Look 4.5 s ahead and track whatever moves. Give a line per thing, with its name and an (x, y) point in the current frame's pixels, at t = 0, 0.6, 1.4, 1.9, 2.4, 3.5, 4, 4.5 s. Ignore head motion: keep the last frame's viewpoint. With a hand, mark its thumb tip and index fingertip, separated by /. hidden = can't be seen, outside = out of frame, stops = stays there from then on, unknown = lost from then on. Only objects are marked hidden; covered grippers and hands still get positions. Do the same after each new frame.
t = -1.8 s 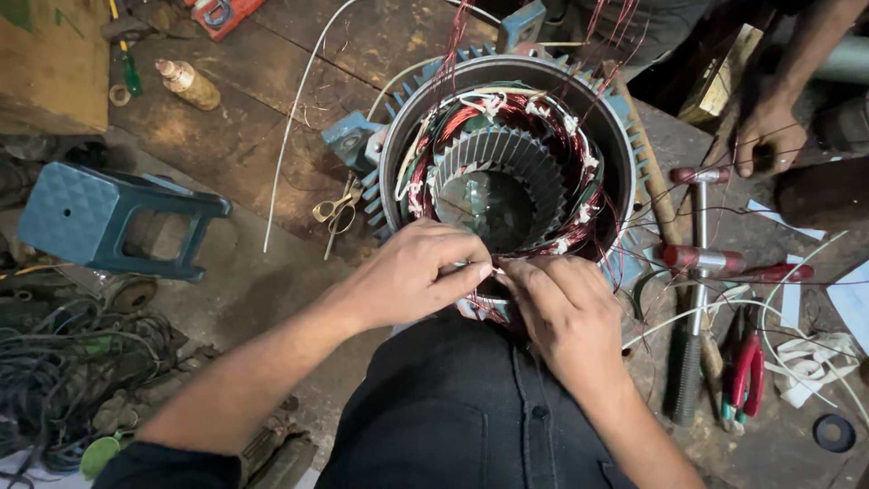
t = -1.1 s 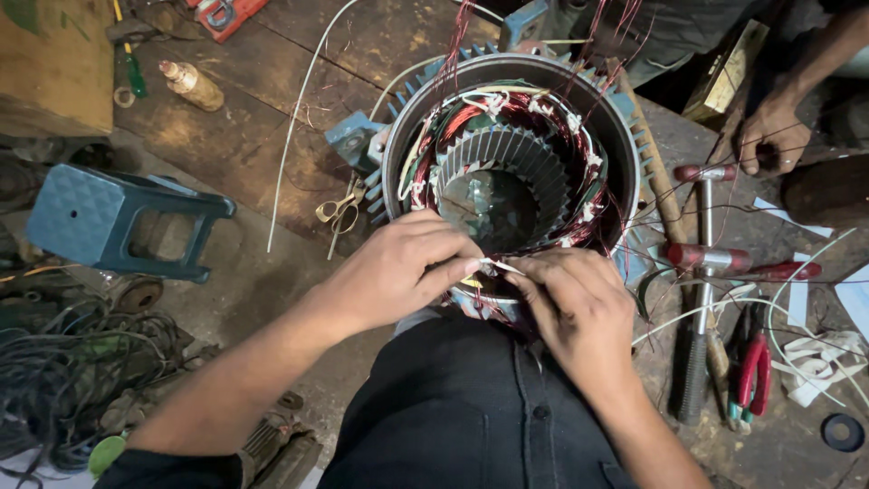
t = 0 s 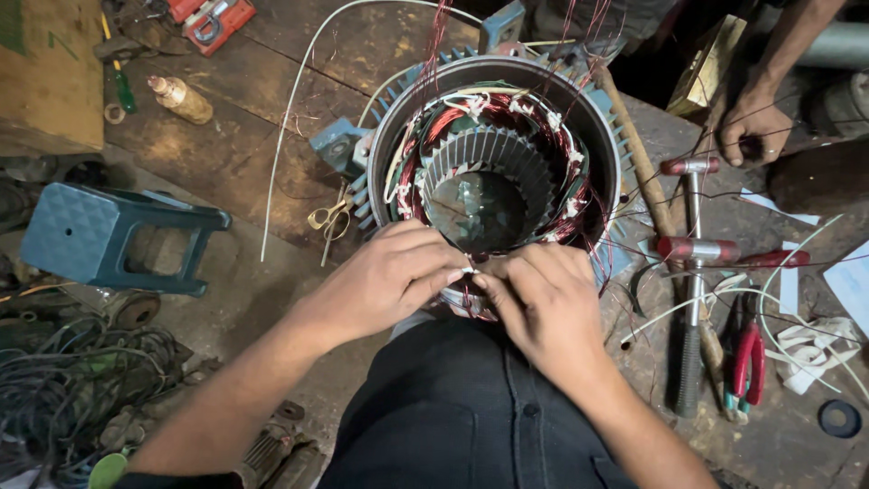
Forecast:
left hand: (453, 276)/(459, 263) (454, 282)/(459, 264) (471, 277)/(460, 256) (479, 285)/(480, 256) (488, 281)/(478, 262) (450, 246)/(441, 227) (421, 230)/(450, 225) (426, 238)/(443, 230)
right hand: (478, 279)/(495, 272) (471, 281)/(483, 267) (517, 282)/(524, 269) (528, 280)/(534, 270) (521, 285)/(522, 258) (547, 279)/(530, 252) (553, 263)/(527, 245) (551, 252)/(533, 233)

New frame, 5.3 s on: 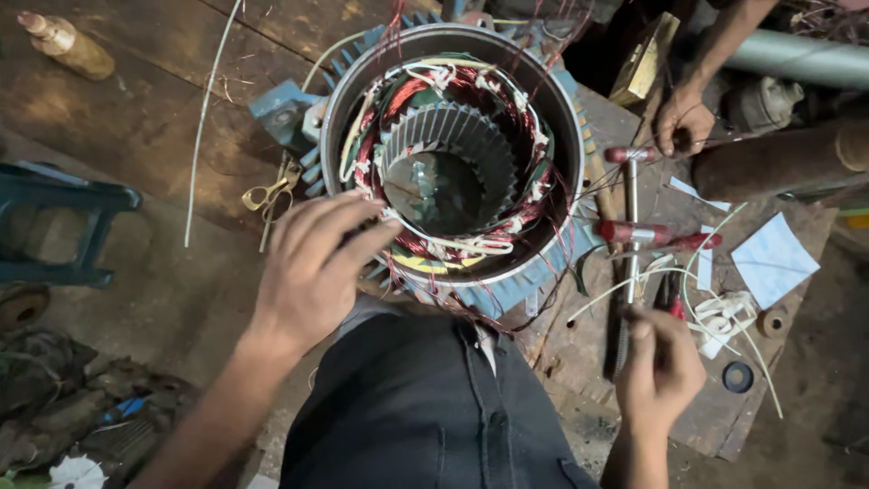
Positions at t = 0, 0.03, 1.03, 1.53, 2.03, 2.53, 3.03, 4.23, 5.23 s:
left hand: (360, 248)/(390, 221) (358, 247)/(380, 220) (336, 238)/(311, 190) (324, 238)/(274, 180) (300, 213)/(280, 141) (310, 60)/(365, 24) (176, 91)/(189, 69) (260, 280)/(175, 226) (411, 185)/(422, 161)
right hand: (639, 315)/(639, 305) (639, 308)/(638, 299) (617, 151)/(582, 136) (612, 139)/(572, 140) (592, 161)/(574, 156) (474, 323)/(496, 294) (463, 354)/(476, 326) (419, 277)/(422, 244) (425, 231)/(426, 212)

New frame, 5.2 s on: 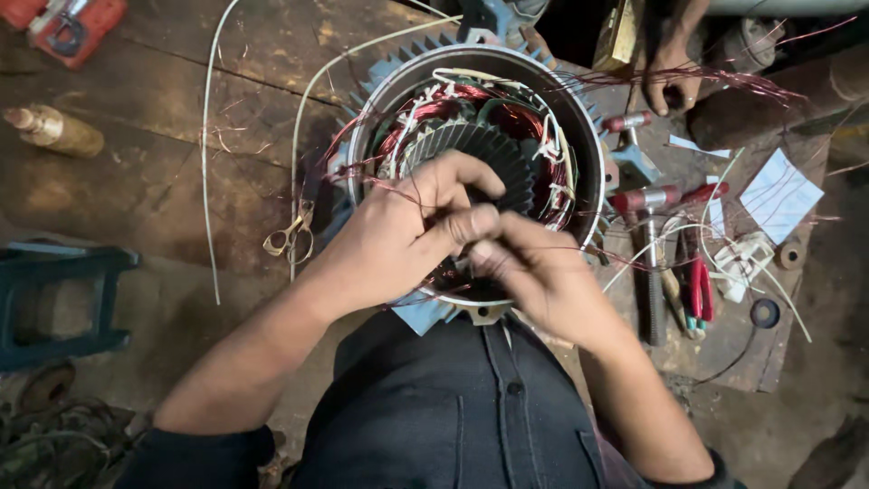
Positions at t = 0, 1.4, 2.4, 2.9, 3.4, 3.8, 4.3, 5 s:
left hand: (479, 219)/(481, 191) (502, 333)/(495, 312) (578, 24)/(550, 41) (490, 283)/(456, 267) (466, 245)/(465, 257) (470, 289)/(495, 297) (292, 477)/(202, 385) (468, 261)/(461, 250)
right hand: (488, 254)/(482, 233) (577, 289)/(576, 271) (591, 317)/(586, 284) (594, 327)/(588, 310) (503, 175)/(489, 125) (695, 295)/(699, 265) (652, 269)/(652, 249) (625, 305)/(621, 291)

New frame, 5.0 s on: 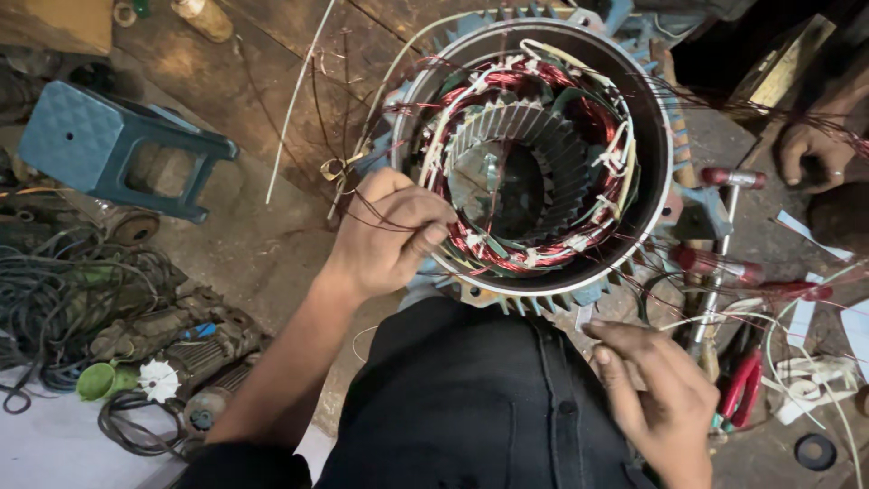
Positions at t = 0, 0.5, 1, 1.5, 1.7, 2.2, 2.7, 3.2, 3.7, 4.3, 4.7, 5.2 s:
left hand: (449, 231)/(446, 218) (447, 224)/(446, 217) (447, 224)/(445, 217) (471, 342)/(456, 343) (566, 279)/(587, 255) (613, 237)/(690, 203) (661, 235)/(653, 224) (695, 238)/(672, 222) (638, 111)/(643, 105) (608, 200)/(605, 231) (668, 201)/(651, 231) (629, 294)/(651, 300)
right hand: (597, 346)/(599, 329) (536, 322)/(525, 289) (594, 308)/(607, 277) (622, 309)/(632, 286) (621, 315)/(630, 290) (610, 326)/(628, 292) (656, 325)/(670, 303) (645, 334)/(669, 308) (657, 344)/(706, 304) (636, 324)/(646, 318) (646, 315)/(661, 303) (661, 170)/(690, 139)

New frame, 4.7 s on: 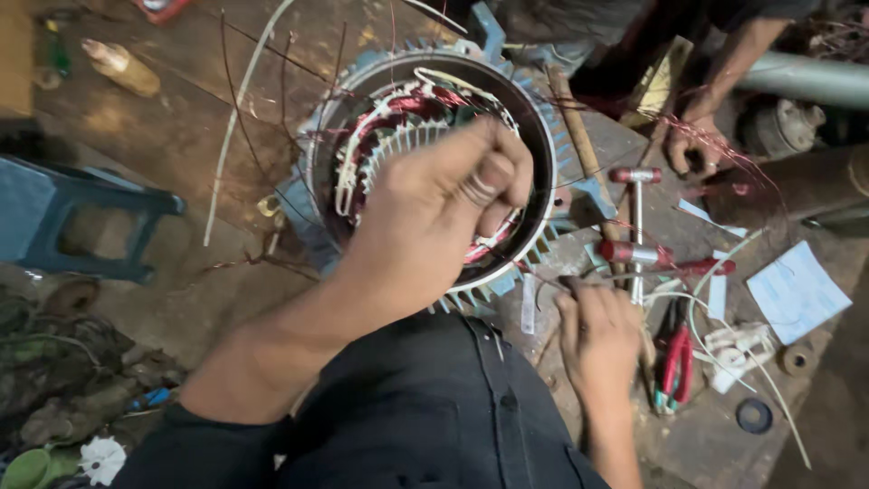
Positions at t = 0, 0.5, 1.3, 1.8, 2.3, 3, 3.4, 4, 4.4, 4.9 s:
left hand: (508, 164)/(508, 194) (348, 164)/(399, 185) (353, 219)/(361, 223) (342, 221)/(350, 208) (341, 235)/(345, 221) (317, 227)/(324, 225) (144, 193)/(188, 220) (237, 172)/(243, 163) (312, 238)/(333, 210) (319, 262)/(342, 242)
right hand: (562, 293)/(572, 279) (548, 160)/(566, 132) (535, 338)/(548, 313) (331, 333)/(374, 315) (424, 301)/(449, 288) (511, 243)/(501, 247) unknown

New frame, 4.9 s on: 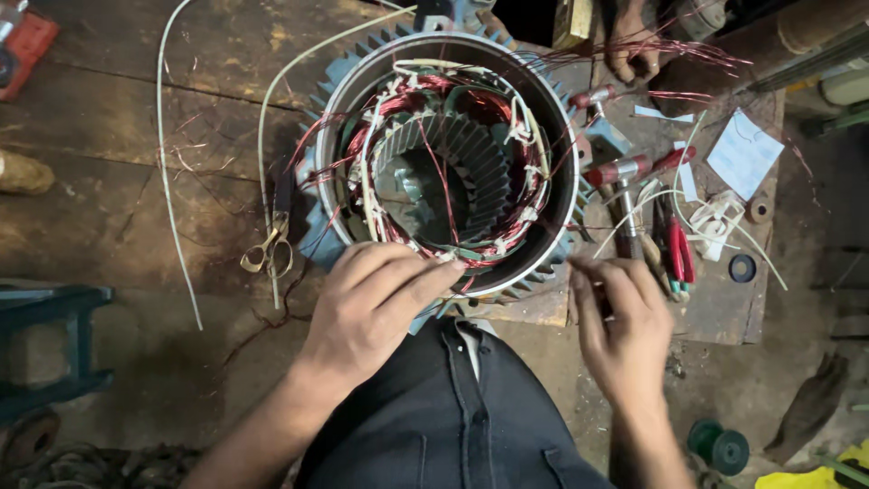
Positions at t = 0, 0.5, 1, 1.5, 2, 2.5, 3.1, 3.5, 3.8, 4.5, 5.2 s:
pale green-white insulating sleeve: (673, 187) (673, 187) (673, 187) (673, 187) (683, 185) outside (502, 265) (438, 255) (439, 265) (655, 270) (658, 211)
red-handled pliers: (678, 239) (678, 239) (678, 239) (678, 239) (678, 239) (678, 239) (678, 239) (678, 239) (678, 239) (678, 239) (699, 246)
left hand: (431, 294)/(457, 266) (524, 278)/(521, 266) (536, 294)/(523, 279) (468, 359)/(457, 340) (462, 345)/(444, 337) (452, 355)/(460, 354) (503, 346)/(504, 326) (490, 342)/(492, 325) (498, 349)/(500, 332) (608, 363)/(615, 344) (642, 294)/(636, 291)
right hand: (571, 280)/(574, 272) (537, 292)/(540, 283) (536, 289)/(536, 283) (630, 296)/(628, 289) (706, 243)/(709, 231) outside (606, 343)/(613, 333) (522, 316)/(513, 301) (528, 332)/(523, 314) (687, 331)/(712, 325) (723, 258)/(725, 259)

